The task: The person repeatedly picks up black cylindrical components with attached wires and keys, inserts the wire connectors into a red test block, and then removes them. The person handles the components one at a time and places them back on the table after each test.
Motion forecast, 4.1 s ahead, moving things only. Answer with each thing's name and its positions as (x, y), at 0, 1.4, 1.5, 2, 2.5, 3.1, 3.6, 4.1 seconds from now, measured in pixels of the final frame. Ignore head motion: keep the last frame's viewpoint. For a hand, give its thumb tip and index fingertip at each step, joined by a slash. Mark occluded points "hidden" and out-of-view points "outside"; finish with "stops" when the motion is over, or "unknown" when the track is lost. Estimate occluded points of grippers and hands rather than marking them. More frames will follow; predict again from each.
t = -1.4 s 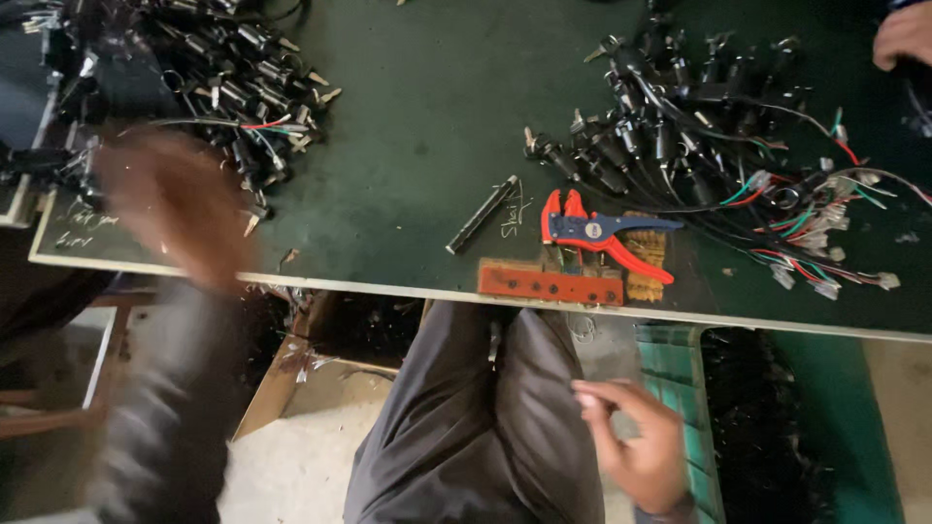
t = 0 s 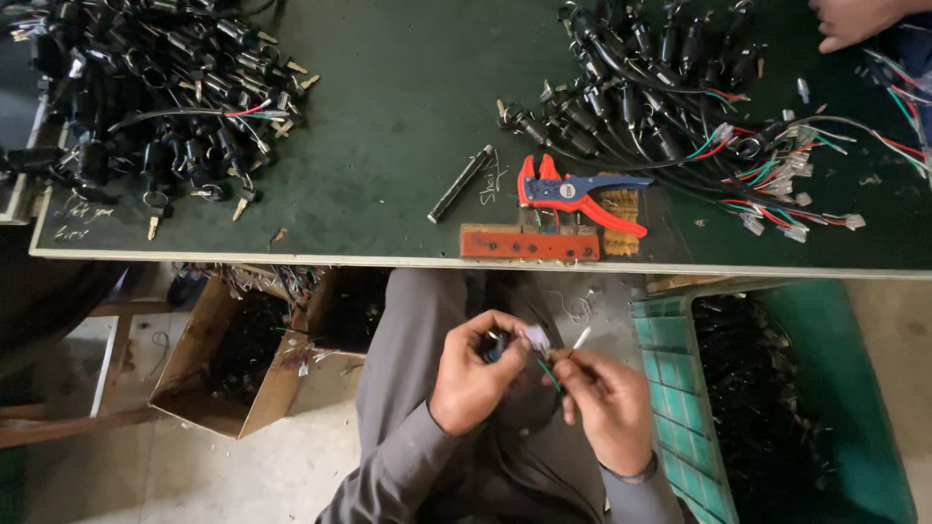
black key switch with wires: (498, 346) (505, 336) (495, 319) (493, 285) (488, 279) (517, 274) (522, 269) (509, 283)
left hand: (534, 343)/(534, 338) (538, 334)/(544, 332) (530, 314)/(535, 311) (523, 272)/(525, 275) (519, 264)/(520, 269) (545, 254)/(531, 236) (550, 246)/(544, 241) (540, 272)/(540, 292)
right hand: (562, 365)/(552, 358) (545, 344)/(538, 342) (556, 306)/(558, 314) (540, 277)/(550, 284) (544, 267)/(553, 276) (561, 269)/(564, 264) (568, 268)/(567, 255) (571, 259)/(574, 257)

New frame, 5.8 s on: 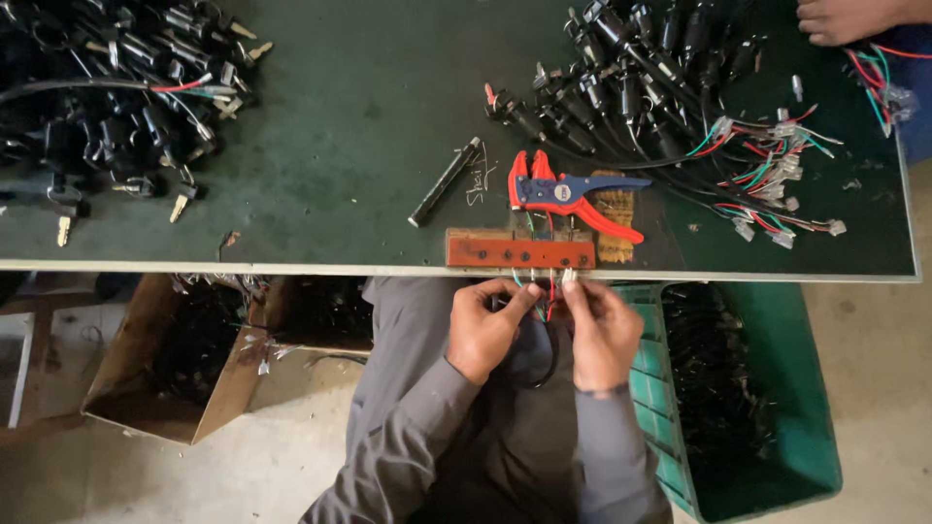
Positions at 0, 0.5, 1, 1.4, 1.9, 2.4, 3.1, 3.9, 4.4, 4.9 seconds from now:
black key switch with wires: (498, 303) (496, 299) (509, 381) (536, 383) (529, 392) (515, 400) (525, 388) (549, 427) (680, 138) hidden
left hand: (533, 287)/(532, 308) (532, 285)/(529, 299) (585, 431)/(585, 389) (530, 420)/(539, 370) (526, 435)/(531, 380) (522, 435)/(513, 419) (533, 408)/(544, 372) (569, 473)/(566, 417) (156, 113)/(187, 128) (36, 110)/(34, 102)
right hand: (572, 289)/(572, 283) (540, 315)/(534, 314) (546, 284)/(540, 282) (555, 400)/(557, 399) (548, 420)/(558, 398) (551, 450)/(544, 426) (603, 397)/(604, 388) (552, 399)/(539, 389) (719, 197)/(719, 180) (503, 391)/(488, 387)

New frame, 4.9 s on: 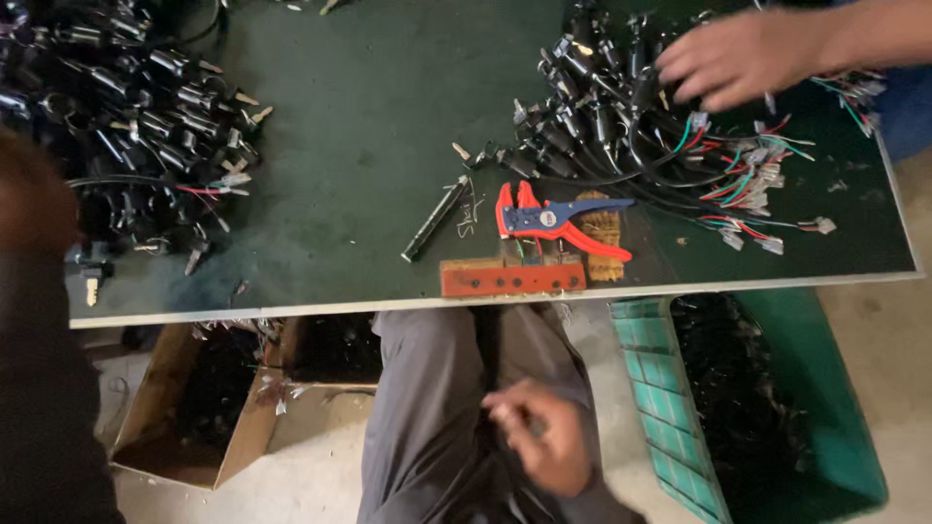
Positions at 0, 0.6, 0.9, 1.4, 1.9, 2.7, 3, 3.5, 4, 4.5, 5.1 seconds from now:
black key switch with wires: (102, 179) (282, 258) (376, 300) (542, 373) (441, 334) (466, 352) (467, 337) (455, 297) (459, 297) stops
left hand: (90, 169)/(88, 162) (122, 138)/(109, 123) (162, 121)/(145, 101) (508, 459)/(534, 409) (470, 373)/(459, 352) (526, 373)/(519, 364) (533, 366)/(530, 363) (514, 309)/(517, 317) (511, 304)/(513, 307) (532, 308)/(529, 327) (523, 306)/(524, 322)
right hand: (506, 406)/(491, 404) (523, 399)/(510, 390) (519, 397)/(506, 386) (663, 363)/(610, 355) (599, 375)/(570, 374) (538, 389)/(537, 384) (545, 369)/(543, 367) (540, 312)/(548, 318) (537, 302)/(542, 305) (559, 306)/(569, 311) (565, 304)/(564, 302)

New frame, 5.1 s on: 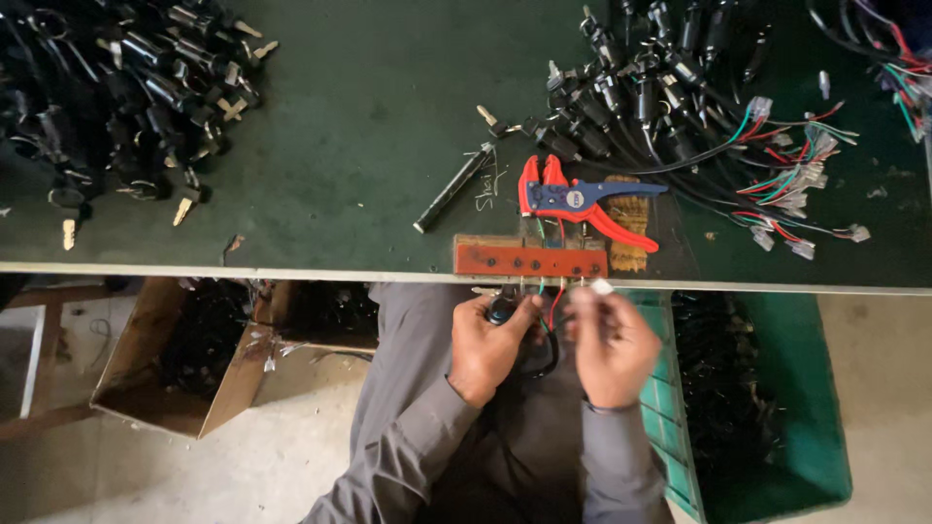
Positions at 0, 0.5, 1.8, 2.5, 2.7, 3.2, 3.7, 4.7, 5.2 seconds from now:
black key switch with wires: (501, 310) (498, 303) (555, 409) (551, 388) (551, 393) (545, 405) (530, 382) (577, 474) (736, 130)
left hand: (538, 296)/(537, 313) (537, 293)/(538, 308) (536, 430)/(547, 404) (550, 419)/(566, 375) (546, 423)/(564, 376) (541, 436)/(557, 392) (536, 402)/(553, 361) (598, 521)/(586, 462) (511, 508)/(543, 499)
right hand: (582, 297)/(580, 294) (582, 303)/(564, 300) (563, 427)/(568, 400) (616, 397)/(639, 364) (607, 373)/(597, 371) (594, 375)/(575, 372) (602, 405)/(604, 400) (656, 390)/(624, 386) (775, 258)/(789, 233)

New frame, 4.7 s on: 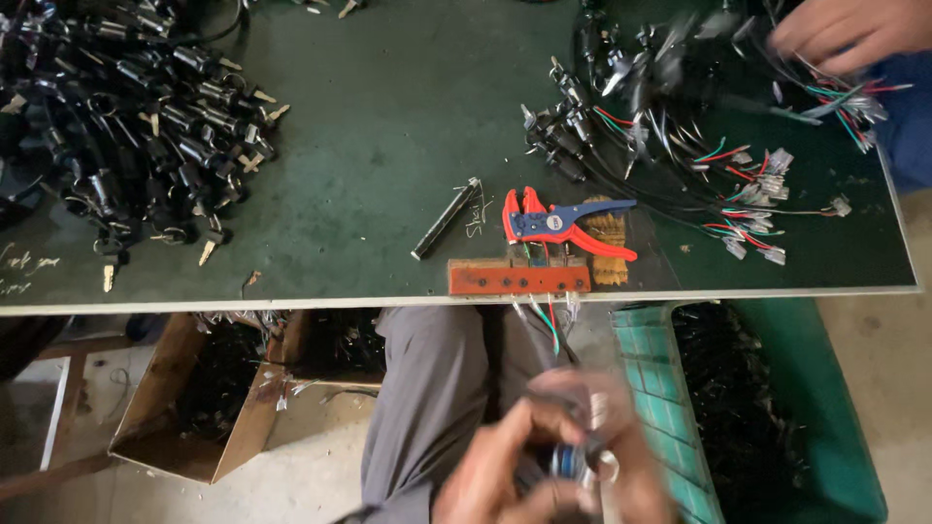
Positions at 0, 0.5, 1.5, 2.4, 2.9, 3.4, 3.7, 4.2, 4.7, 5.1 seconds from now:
black key switch with wires: (568, 460) (664, 144) hidden hidden hidden hidden hidden hidden hidden hidden
black key switch with wires: hidden hidden (104, 179) (478, 389) (478, 398) (487, 407) (499, 418) (510, 429) (484, 360) (489, 327)
left hand: (582, 489)/(566, 435) (509, 496)/(536, 483) (132, 180)/(116, 182) (508, 391)/(501, 357) (527, 396)/(527, 375) (542, 411)/(541, 396) (540, 423)/(554, 404) (557, 431)/(556, 422) (526, 352)/(529, 353) (525, 314)/(528, 314)
right hand: (639, 383)/(612, 383) (712, 245)/(721, 224) (510, 447)/(499, 450) (546, 399)/(531, 396) (556, 401)/(552, 393) (569, 434)/(560, 424) (579, 441)/(571, 425) (582, 451)/(579, 431) (551, 345)/(551, 355) (545, 315)/(552, 322)

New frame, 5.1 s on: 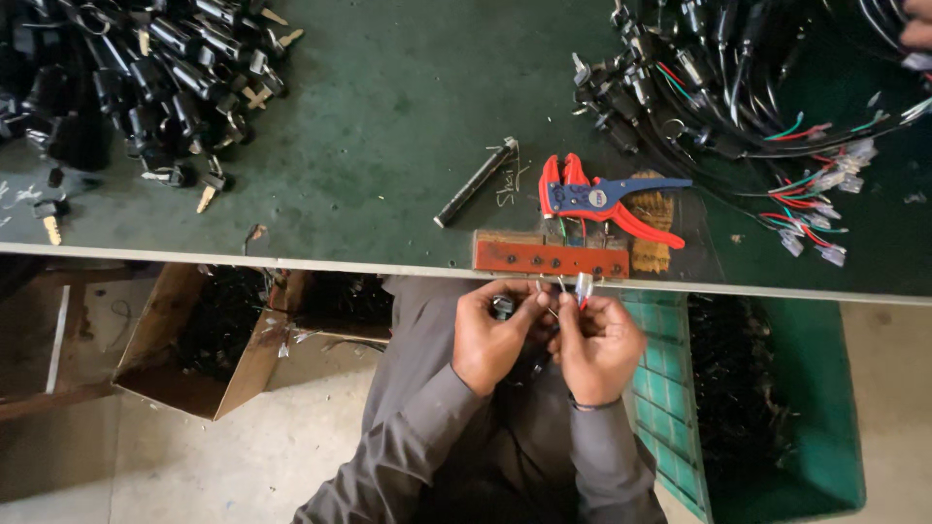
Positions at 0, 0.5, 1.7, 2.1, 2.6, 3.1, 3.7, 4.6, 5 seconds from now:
black key switch with wires: (502, 307) (502, 304) (518, 311) (518, 310) (517, 306) (516, 305) (547, 362) (567, 381) (559, 387)
left hand: (544, 298)/(546, 297) (540, 292)/(542, 298) (556, 301)/(561, 310) (557, 299)/(562, 308) (559, 293)/(556, 312) (557, 293)/(552, 316) (579, 431)/(590, 373) (542, 402)/(563, 373) (557, 414)/(556, 375)
right hand: (565, 299)/(571, 308) (562, 300)/(568, 306) (585, 303)/(591, 306) (576, 298)/(582, 294) (605, 287)/(605, 283) (605, 297)/(594, 295) (567, 296)/(561, 293) (562, 392)/(566, 380) (579, 404)/(587, 374)

